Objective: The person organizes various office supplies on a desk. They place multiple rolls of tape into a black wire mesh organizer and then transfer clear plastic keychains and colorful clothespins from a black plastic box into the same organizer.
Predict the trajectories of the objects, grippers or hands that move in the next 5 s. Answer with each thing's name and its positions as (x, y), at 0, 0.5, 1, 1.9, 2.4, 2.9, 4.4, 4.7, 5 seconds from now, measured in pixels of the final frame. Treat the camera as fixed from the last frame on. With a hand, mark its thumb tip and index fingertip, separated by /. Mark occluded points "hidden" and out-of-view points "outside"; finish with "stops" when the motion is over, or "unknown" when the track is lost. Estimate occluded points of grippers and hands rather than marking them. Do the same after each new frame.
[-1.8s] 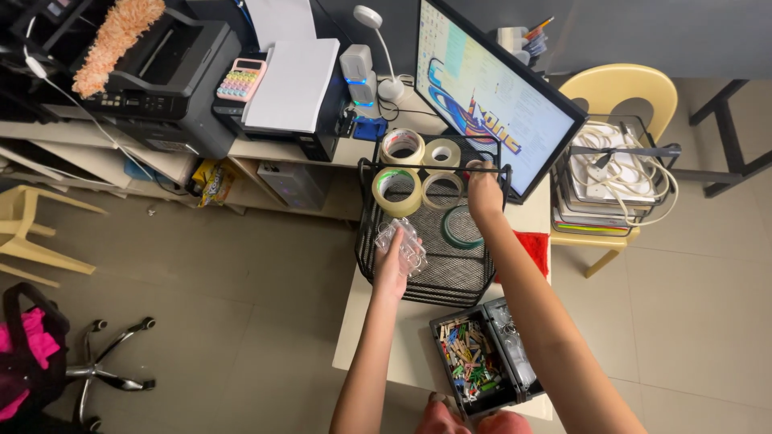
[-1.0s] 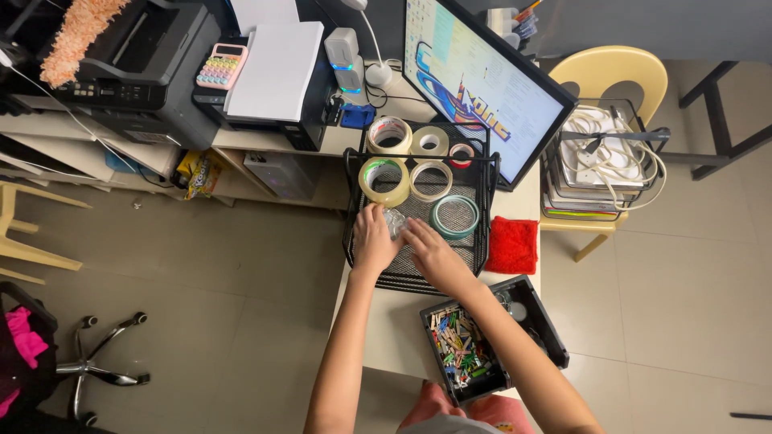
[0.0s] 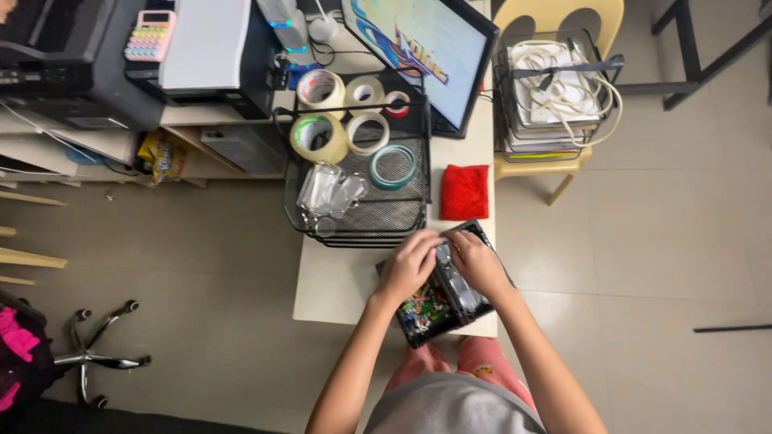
bunch of clear plastic keychains: (461, 285) (471, 299) (471, 295) (471, 282) (472, 289) (474, 270) (434, 219) (353, 190) (346, 192)
left hand: (433, 249)/(434, 234) (474, 272)/(470, 239) (469, 273)/(470, 250) (463, 301)/(466, 279) (464, 303)/(471, 282) (475, 284)/(474, 262) (438, 237)/(432, 213) (364, 201)/(348, 183) (350, 198)/(335, 182)
right hand: (452, 247)/(446, 232) (481, 305)/(472, 281) (478, 296)/(474, 279) (473, 321)/(464, 289) (466, 304)/(476, 282) (475, 284)/(482, 264) (444, 233)/(445, 209) (363, 197)/(355, 176) (356, 188)/(343, 176)

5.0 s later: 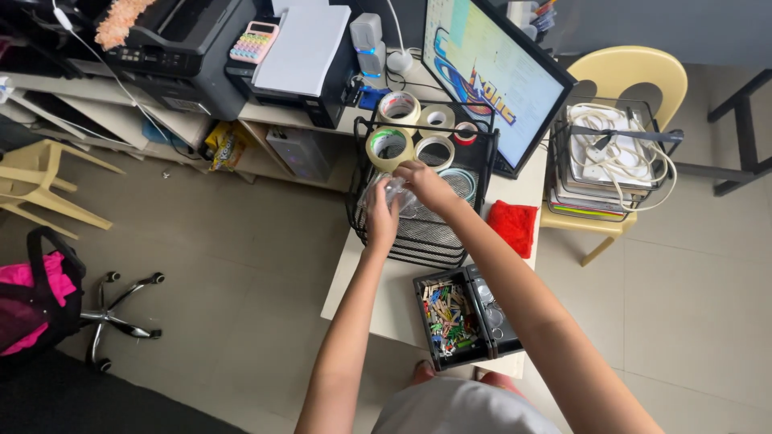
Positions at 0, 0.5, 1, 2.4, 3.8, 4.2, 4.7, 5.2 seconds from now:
bunch of clear round keychains: (491, 307) (491, 307) (491, 307) (495, 317) (506, 332) (510, 319) (495, 293) (450, 210)
left hand: (398, 196)/(388, 179) (408, 203)/(394, 174) (387, 182)/(377, 167) (497, 326)/(496, 285) (495, 342)/(503, 323) (504, 327)/(506, 316) (493, 300)/(493, 288) (446, 217)/(438, 197)
right hand: (405, 189)/(396, 176) (414, 200)/(402, 165) (429, 195)/(415, 176) (500, 310)/(495, 287) (518, 338)/(520, 329) (526, 323)/(528, 316) (513, 290)/(514, 281) (462, 209)/(464, 191)

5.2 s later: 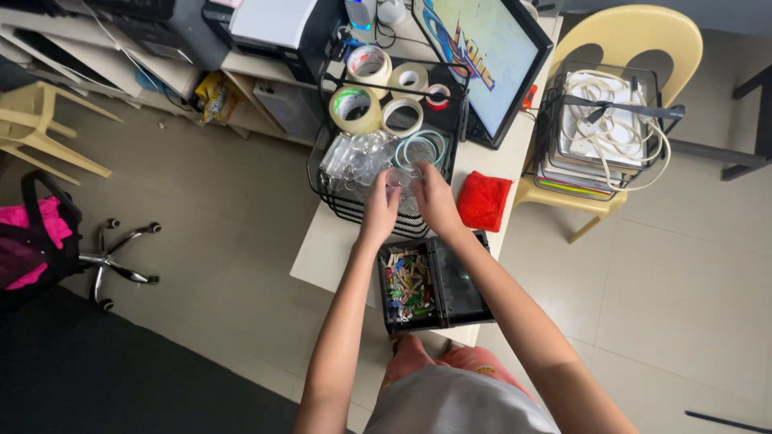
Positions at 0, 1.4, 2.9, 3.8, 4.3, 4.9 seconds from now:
green and pale blue tape rolls: (420, 151) (420, 151) (409, 147) (401, 132) (396, 123) (393, 115)
bunch of clear round keychains: (404, 182) (409, 194) (414, 181) hidden hidden (419, 157)
left hand: (402, 190)/(395, 169) (415, 204)/(400, 171) (420, 191)/(416, 182) (419, 199)/(420, 183) (425, 179)/(421, 168) (416, 160)/(413, 144)
right hand: (414, 182)/(417, 163) (417, 198)/(412, 182) (425, 170)/(414, 167) (411, 153)/(406, 143) (404, 142)/(398, 135) (441, 166)/(437, 149)

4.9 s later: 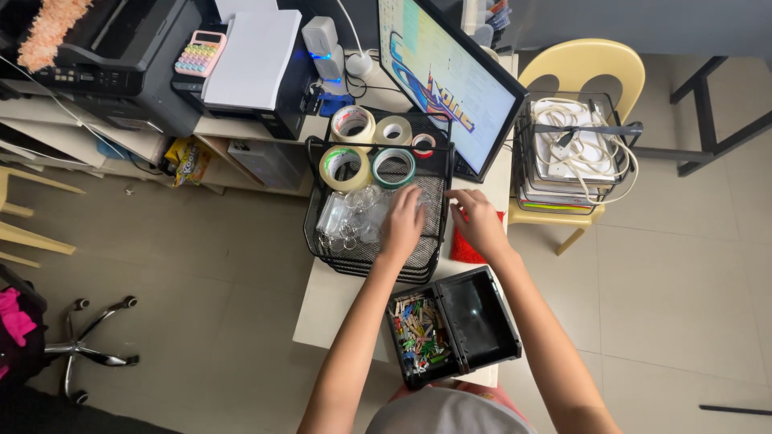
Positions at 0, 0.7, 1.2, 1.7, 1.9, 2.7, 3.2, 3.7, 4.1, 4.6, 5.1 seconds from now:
bunch of clear round keychains: (421, 199) (404, 192) stops
black plastic hinged box: (452, 327) (452, 327) (445, 320) (445, 311) (445, 314) stops
left hand: (424, 205)/(420, 190) (427, 252)/(430, 244) (392, 326)/(383, 310) (388, 327)/(381, 313) (387, 327)/(381, 313) (388, 322)/(382, 311) (389, 321)/(383, 310) (389, 321)/(384, 311) (389, 319)/(383, 310) (389, 318)/(382, 309) (383, 316)/(379, 306)
right hand: (454, 210)/(447, 194) (465, 271)/(459, 262) (412, 325)/(407, 303) (414, 303)/(413, 296) (415, 308)/(413, 298) (415, 340)/(406, 299) (408, 336)/(409, 298) (408, 333)/(409, 305) (403, 329)/(404, 306) (399, 326)/(398, 311) (404, 326)/(403, 316)

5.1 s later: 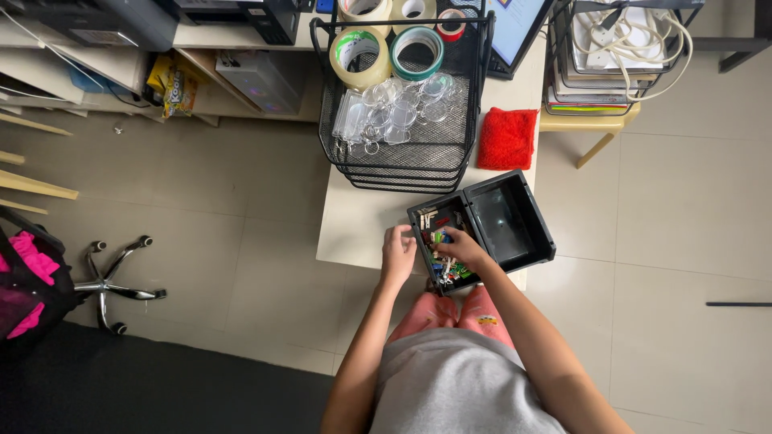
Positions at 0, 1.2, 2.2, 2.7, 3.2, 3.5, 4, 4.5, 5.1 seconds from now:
handful of colorful clothespins: (439, 239) (434, 239) (437, 134) (451, 130) (449, 119) (442, 124) stops
left hand: (414, 238)/(409, 228) (433, 222)/(450, 215) (445, 111)/(445, 121) (472, 123)/(467, 119) (466, 132)/(468, 124) (431, 206)/(434, 197) (427, 236)/(410, 213) stops
right hand: (435, 247)/(432, 238) (430, 252)/(428, 233) (474, 212)/(468, 196) (484, 221)/(479, 205) (465, 243)/(463, 231) (449, 244)/(448, 225) (431, 239)/(431, 217) (425, 239)/(422, 220) (444, 278)/(432, 241)

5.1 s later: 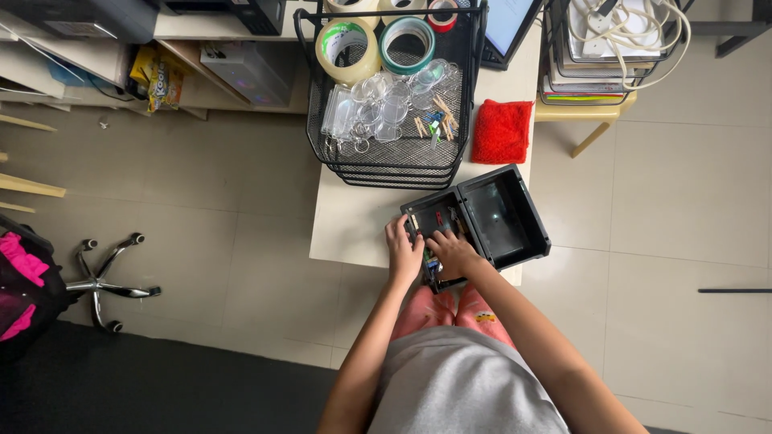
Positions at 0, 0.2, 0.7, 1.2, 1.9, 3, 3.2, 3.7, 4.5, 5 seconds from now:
handful of colorful clothespins: (433, 258) (434, 258) (435, 263) (437, 266) (433, 261) (437, 255) (440, 249) (435, 222) (436, 86) (441, 119)
left hand: (420, 236)/(405, 214) (421, 235)/(407, 215) (422, 238)/(409, 218) (425, 241)/(418, 222) (427, 241)/(424, 226) (432, 239)/(433, 231) (436, 234)/(431, 225) (425, 210)/(448, 209) (411, 94)/(419, 82) (424, 116)/(429, 97)
right hand: (440, 277)/(428, 240) (446, 284)/(428, 238) (446, 279)/(430, 240) (448, 280)/(429, 239) (445, 279)/(427, 245) (439, 270)/(427, 248) (439, 261)/(431, 238) (432, 240)/(430, 216) (432, 97)/(437, 73) (448, 101)/(439, 82)

